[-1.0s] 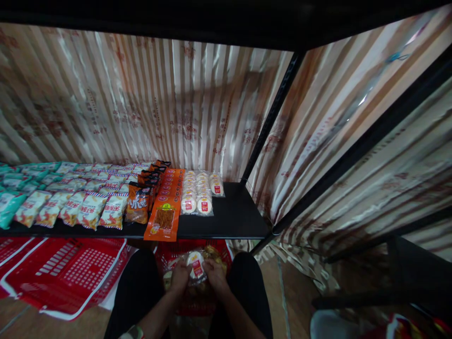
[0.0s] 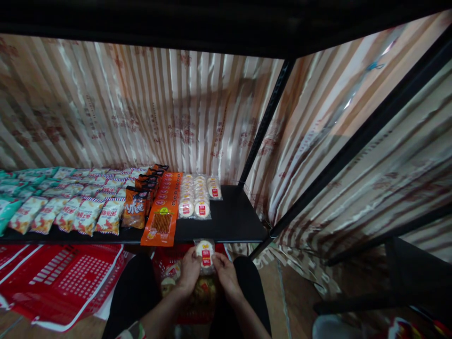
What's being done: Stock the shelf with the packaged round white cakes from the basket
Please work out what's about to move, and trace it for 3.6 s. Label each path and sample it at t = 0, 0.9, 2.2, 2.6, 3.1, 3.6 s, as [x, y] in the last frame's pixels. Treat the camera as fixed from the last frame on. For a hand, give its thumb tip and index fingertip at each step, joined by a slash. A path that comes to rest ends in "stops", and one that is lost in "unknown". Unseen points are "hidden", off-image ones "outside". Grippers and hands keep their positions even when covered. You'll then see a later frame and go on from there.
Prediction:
packaged round white cake: [206, 255] [221, 231] [224, 209] [223, 203] [220, 199] [217, 196]
left hand: [197, 258]/[200, 249] [211, 234]/[214, 229] [218, 213]/[220, 209] [222, 211]/[220, 204] [222, 205]/[218, 198] [221, 205]/[218, 198]
right hand: [212, 255]/[209, 255] [229, 232]/[227, 231] [231, 210]/[229, 211] [230, 205]/[228, 205] [226, 200]/[224, 200] [224, 198]/[223, 199]

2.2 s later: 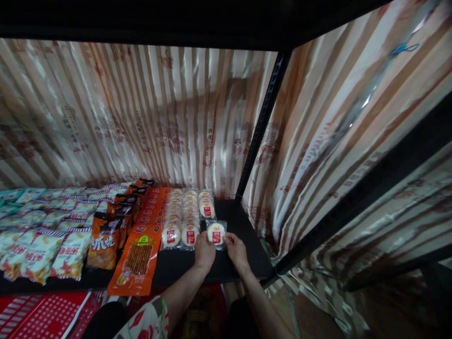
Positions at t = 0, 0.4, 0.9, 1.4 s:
packaged round white cake: [216, 234] [215, 226] [211, 220] [208, 216]
left hand: [208, 242]/[211, 235] [213, 238]/[211, 227] [214, 230]/[209, 220] [212, 228]/[209, 219]
right hand: [224, 237]/[222, 237] [223, 228]/[221, 228] [219, 221]/[217, 220] [217, 219]/[215, 218]

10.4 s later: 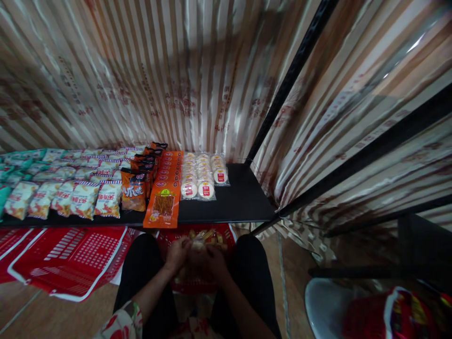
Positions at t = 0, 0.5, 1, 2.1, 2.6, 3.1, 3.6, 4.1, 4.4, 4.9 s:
packaged round white cake: [198, 250] [204, 246] [203, 244] [221, 245] [232, 233] [233, 214] [232, 198] [228, 189] [225, 184] [223, 183]
left hand: [190, 242]/[191, 244] [198, 239]/[195, 235] [199, 232]/[204, 232] [219, 240]/[216, 237] [227, 229]/[226, 228] [222, 213]/[224, 209] [226, 207]/[227, 199] [227, 203]/[228, 194] [228, 199]/[229, 191] [227, 198]/[227, 189]
right hand: [201, 250]/[199, 250] [208, 246]/[207, 242] [206, 255]/[203, 241] [228, 239]/[226, 239] [241, 232]/[239, 230] [241, 213]/[241, 214] [240, 198]/[239, 199] [235, 189]/[233, 189] [233, 184]/[231, 184] [230, 182]/[229, 181]

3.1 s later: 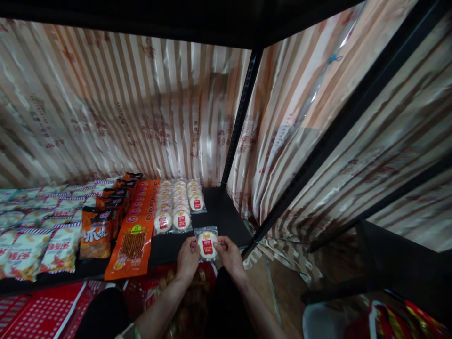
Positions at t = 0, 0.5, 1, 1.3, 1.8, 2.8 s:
packaged round white cake: [207, 245] [206, 226] [203, 216] [200, 210] stops
left hand: [196, 245]/[199, 240] [200, 238]/[202, 228] [202, 232]/[203, 222] [203, 228]/[204, 218] [202, 226]/[202, 216] [204, 231]/[205, 218]
right hand: [214, 242]/[215, 243] [214, 225]/[214, 226] [210, 215]/[209, 215] [207, 210]/[206, 210] [205, 207]/[204, 207] [215, 199]/[210, 200]

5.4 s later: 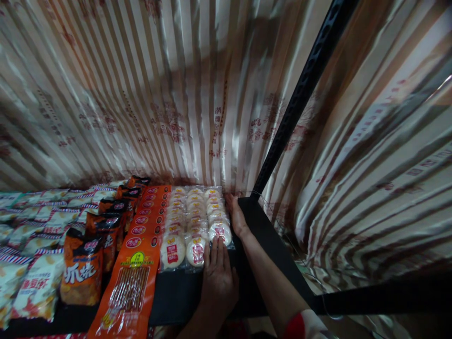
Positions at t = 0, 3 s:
left hand: [231, 267]/[227, 245] outside

